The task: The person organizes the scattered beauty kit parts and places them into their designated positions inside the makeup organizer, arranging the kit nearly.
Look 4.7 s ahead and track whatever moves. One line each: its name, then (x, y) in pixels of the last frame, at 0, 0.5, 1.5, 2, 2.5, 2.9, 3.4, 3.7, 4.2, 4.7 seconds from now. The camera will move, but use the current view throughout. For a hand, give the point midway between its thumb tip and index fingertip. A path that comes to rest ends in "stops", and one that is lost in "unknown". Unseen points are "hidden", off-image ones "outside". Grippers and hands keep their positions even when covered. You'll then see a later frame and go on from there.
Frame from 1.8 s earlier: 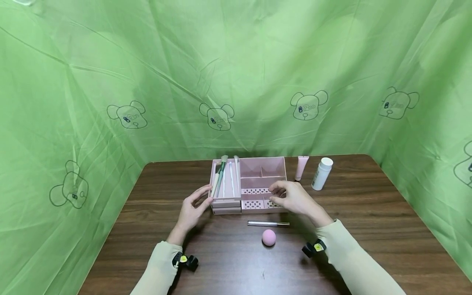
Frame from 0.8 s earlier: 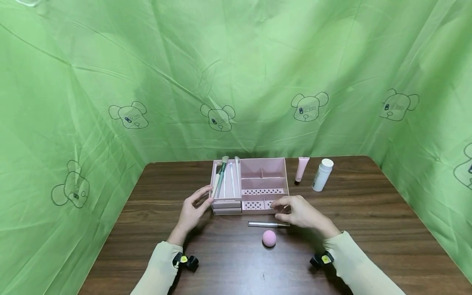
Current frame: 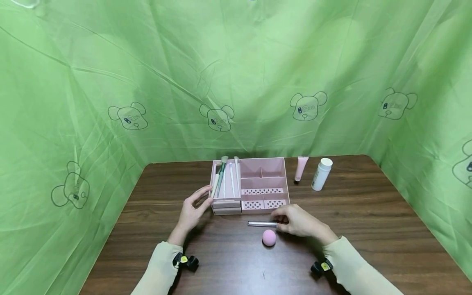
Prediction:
slim silver makeup pencil: (268, 225) (269, 225) (271, 223) (271, 215) (270, 206) (269, 198) (268, 191) (267, 188) (264, 184) (262, 188)
right hand: (273, 225) (275, 227) (278, 224) (278, 216) (277, 206) (276, 199) (274, 191) (272, 187) (269, 184) (267, 187)

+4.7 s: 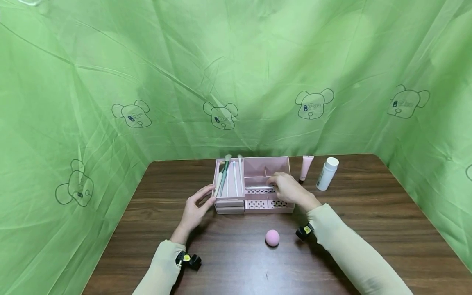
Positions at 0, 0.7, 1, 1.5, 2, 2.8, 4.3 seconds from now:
right hand: (270, 187) (269, 187) (269, 188) (268, 188) (269, 188) (268, 198) (266, 229)

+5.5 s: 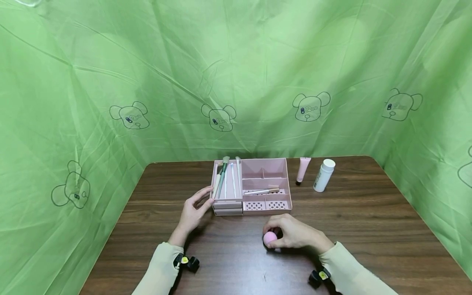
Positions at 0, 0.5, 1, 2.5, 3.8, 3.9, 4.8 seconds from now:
pink makeup sponge: (270, 239) (270, 237) (266, 226) (253, 197) (253, 204) stops
right hand: (265, 243) (265, 239) (261, 229) (249, 196) (249, 202) (249, 201) (261, 182)

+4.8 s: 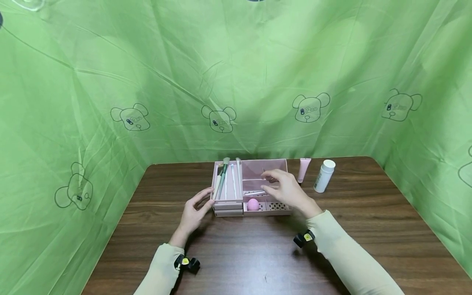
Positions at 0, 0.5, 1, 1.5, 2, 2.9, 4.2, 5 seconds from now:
pink cosmetic tube: (303, 170) (303, 170) (303, 170) (303, 170) (303, 170) (302, 169) (300, 168) (295, 160)
right hand: (261, 182) (274, 169) (292, 159) (304, 155) (307, 156) (303, 162) (300, 166) (295, 158)

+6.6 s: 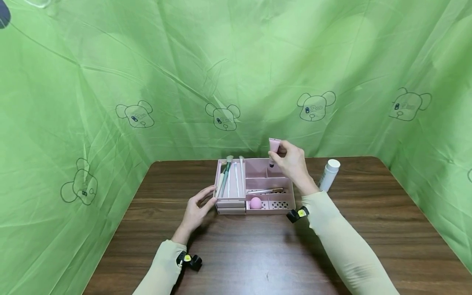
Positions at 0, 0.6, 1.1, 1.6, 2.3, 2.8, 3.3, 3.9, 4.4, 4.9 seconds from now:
pink cosmetic tube: (274, 152) (263, 155) (259, 165) (256, 168) (255, 165) (250, 166) stops
right hand: (272, 151) (261, 155) (257, 164) (253, 170) (253, 166) (257, 166) (260, 165) (266, 159) (274, 156) (285, 152)

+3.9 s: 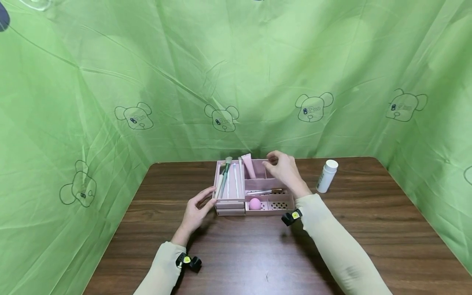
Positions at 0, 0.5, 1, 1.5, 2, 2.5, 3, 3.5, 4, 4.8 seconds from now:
right hand: (264, 160) (273, 157) (283, 153) (297, 150) (309, 147) (319, 148) (326, 149) (329, 154) (330, 163) (329, 170)

